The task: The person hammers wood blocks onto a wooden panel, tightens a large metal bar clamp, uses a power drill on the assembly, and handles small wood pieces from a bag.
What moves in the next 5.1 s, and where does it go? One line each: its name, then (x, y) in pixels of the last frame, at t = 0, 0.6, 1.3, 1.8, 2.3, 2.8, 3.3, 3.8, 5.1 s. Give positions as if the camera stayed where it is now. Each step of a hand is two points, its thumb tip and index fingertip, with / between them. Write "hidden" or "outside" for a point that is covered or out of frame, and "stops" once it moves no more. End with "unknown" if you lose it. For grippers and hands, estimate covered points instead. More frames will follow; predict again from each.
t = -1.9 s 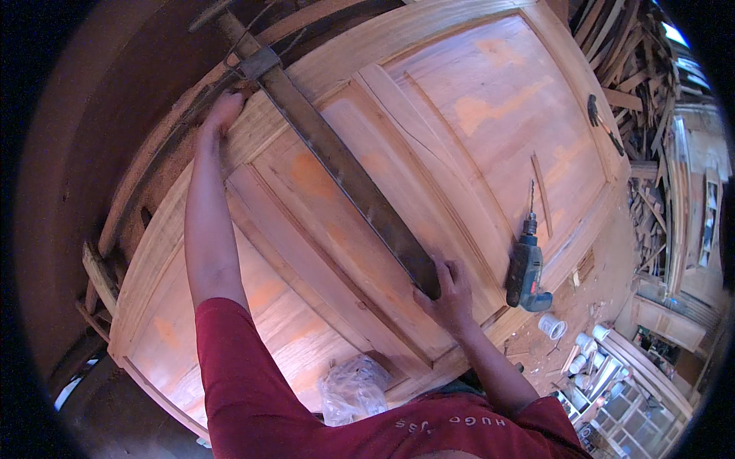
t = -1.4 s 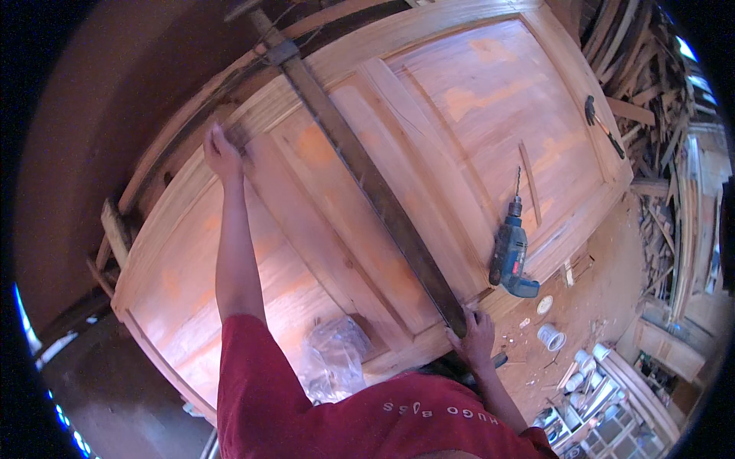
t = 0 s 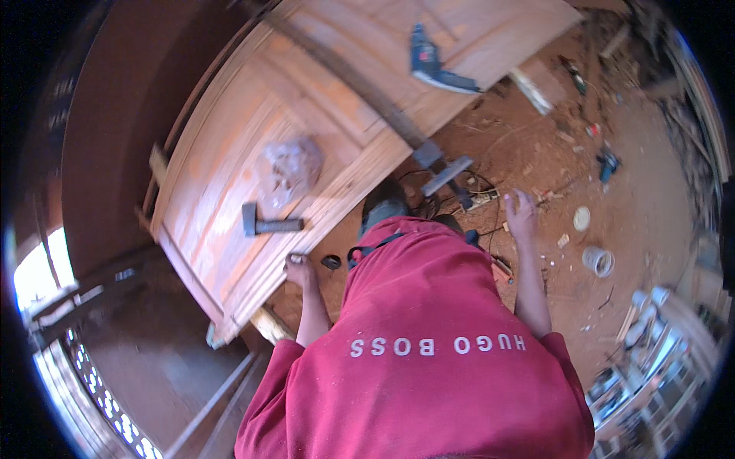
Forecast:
long metal bar clamp: (350, 80) (350, 80) (350, 80) (350, 80) (350, 80) (350, 80) (367, 89) stops
thin wood strip: (439, 22) (439, 22) (454, 19) (431, 145) (377, 202) (400, 173) (409, 163) (399, 163) hidden
left hand: (303, 256)/(288, 255) (354, 121)/(346, 112) (456, 33)/(446, 22) (402, 164)/(410, 150) (368, 221)/(372, 203) (388, 191)/(395, 174) (409, 166)/(414, 130) (408, 163)/(412, 132) (412, 164)/(408, 139)
right hand: (508, 197)/(516, 190) (494, 256)/(497, 256) (464, 290)/(467, 292) (443, 190)/(440, 186) (373, 211)/(373, 215) (392, 183)/(390, 186) (398, 178)/(398, 173) (387, 172)/(391, 164) (432, 243)/(426, 235)

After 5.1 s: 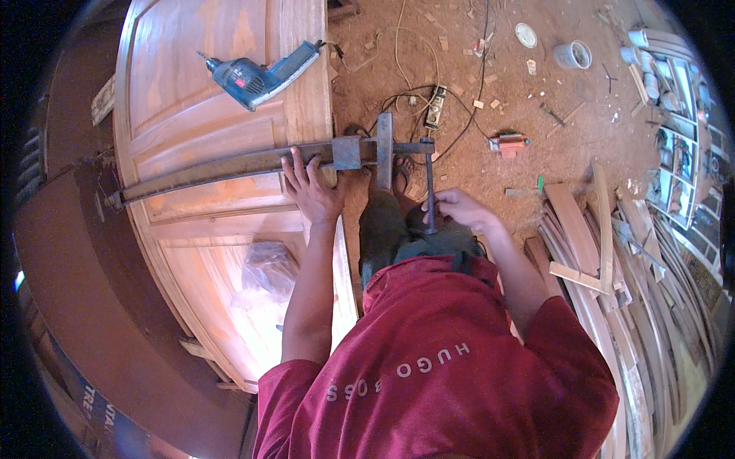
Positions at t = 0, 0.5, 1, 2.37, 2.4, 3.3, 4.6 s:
long metal bar clamp: (235, 168) (232, 167) (235, 166) (208, 171) (207, 170) (232, 163) (229, 161)
left hand: (344, 169)/(316, 156) (344, 170)/(316, 156) (343, 169)/(316, 155) (353, 170)/(327, 154) (353, 170)/(327, 154) (353, 175)/(327, 156) (357, 187)/(316, 160)
right hand: (435, 211)/(422, 209) (418, 201)/(408, 196) (431, 112)/(416, 90) (456, 124)/(463, 134) (457, 115)/(462, 127) (443, 113)/(435, 126) (450, 190)/(443, 193)

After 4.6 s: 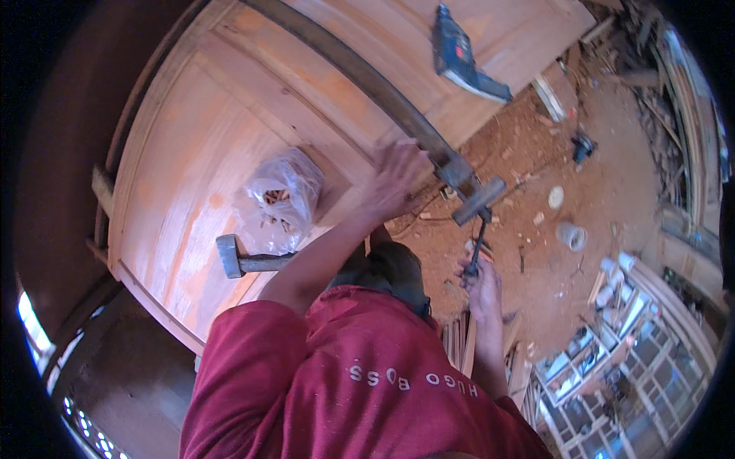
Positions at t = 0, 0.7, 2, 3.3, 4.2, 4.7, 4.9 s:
blue corded power drill: (456, 55) (456, 55) (579, 124) (553, 74) (540, 79) (525, 91) (551, 87)
long metal bar clamp: (362, 73) (349, 63) stops
left hand: (421, 198)/(423, 153) (383, 221)/(376, 179) (602, 155)/(600, 102) (570, 85)/(557, 72) (550, 87)/(540, 78) (531, 82)/(523, 77) (558, 80)/(546, 71)
right hand: (483, 259)/(471, 256) (482, 243)/(492, 231) (587, 208)/(583, 205) (578, 149)/(572, 149) (559, 143)/(552, 143) (543, 135)/(542, 137) (576, 141)/(573, 143)

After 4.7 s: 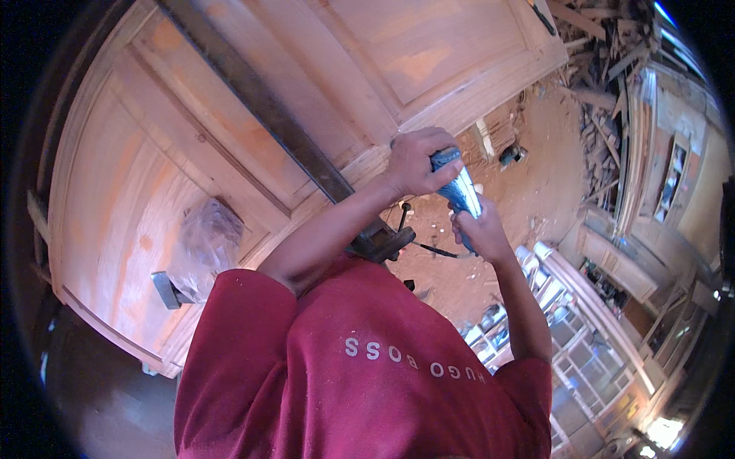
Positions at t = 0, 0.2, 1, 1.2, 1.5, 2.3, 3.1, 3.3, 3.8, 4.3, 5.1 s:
blue corded power drill: (450, 172) (478, 186) (331, 314) (330, 312) (327, 311) (313, 303) (312, 273) (311, 269) (400, 269) (524, 282) (599, 292)
left hand: (459, 168)/(453, 153) (487, 187)/(478, 168) (331, 333)/(312, 308) (327, 334)/(309, 309) (323, 332)/(305, 307) (312, 323)/(297, 294) (305, 290)/(292, 263) (299, 285)/(289, 262) (382, 388)/(359, 347) (270, 223)/(273, 205) (326, 223)/(331, 225)
right hand: (456, 216)/(456, 213) (485, 237)/(482, 236) (378, 332)/(366, 301) (371, 335)/(363, 301) (365, 338)/(364, 303) (355, 328)/(353, 291) (346, 297)/(351, 265) (343, 293)/(347, 262) (440, 343)/(439, 308) (505, 304)/(505, 302) (556, 313)/(573, 287)

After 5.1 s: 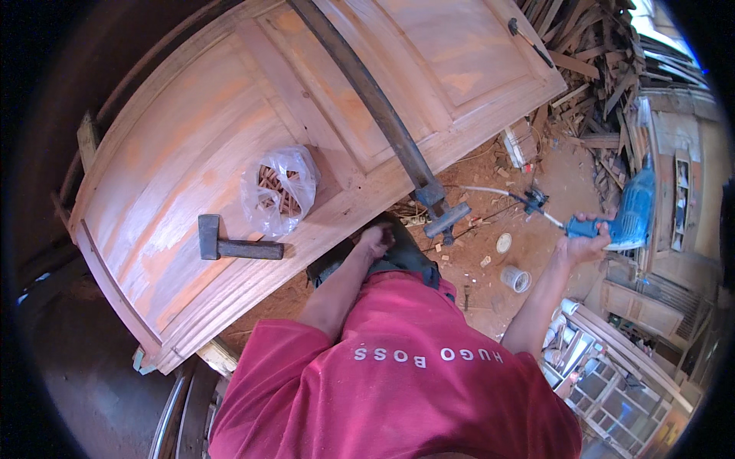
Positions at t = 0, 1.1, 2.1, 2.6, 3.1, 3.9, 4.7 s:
blue corded power drill: (632, 216) (485, 99) (421, 199) (408, 193) (399, 192) (483, 44) outside
left hand: (387, 222)/(391, 225) (305, 154)/(306, 164) (273, 232)/(283, 230) (264, 237)/(273, 233) (262, 234)/(273, 231) (227, 213)/(233, 199) outside
right hand: (606, 225)/(611, 210) (507, 144)/(505, 151) (444, 230)/(450, 232) (435, 217)/(447, 225) (421, 212)/(432, 215) (516, 98)/(519, 106) outside

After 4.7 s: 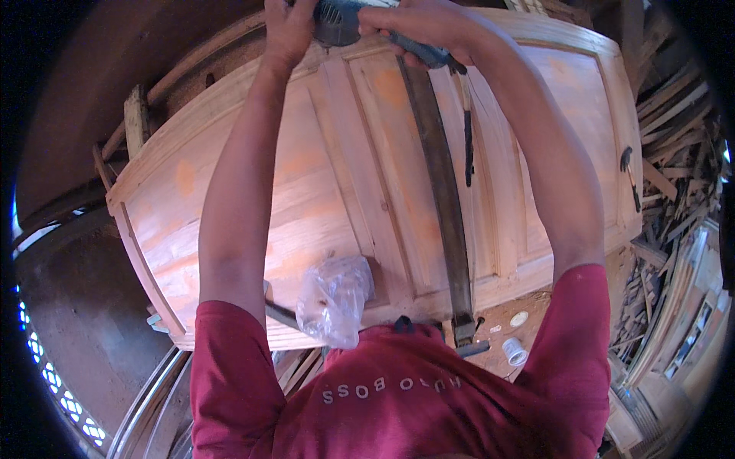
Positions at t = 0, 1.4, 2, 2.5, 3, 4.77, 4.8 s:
blue corded power drill: (341, 20) (316, 28) (314, 35) (320, 8) outside (484, 8) (484, 8)
left hand: outside outside (286, 6)/(295, 18) outside outside outside outside
right hand: (357, 19)/(389, 40) (321, 3)/(347, 8) (314, 35)/(350, 40) (315, 8)/(338, 16) outside/(531, 2) (498, 13)/(503, 22) (498, 13)/(501, 22)

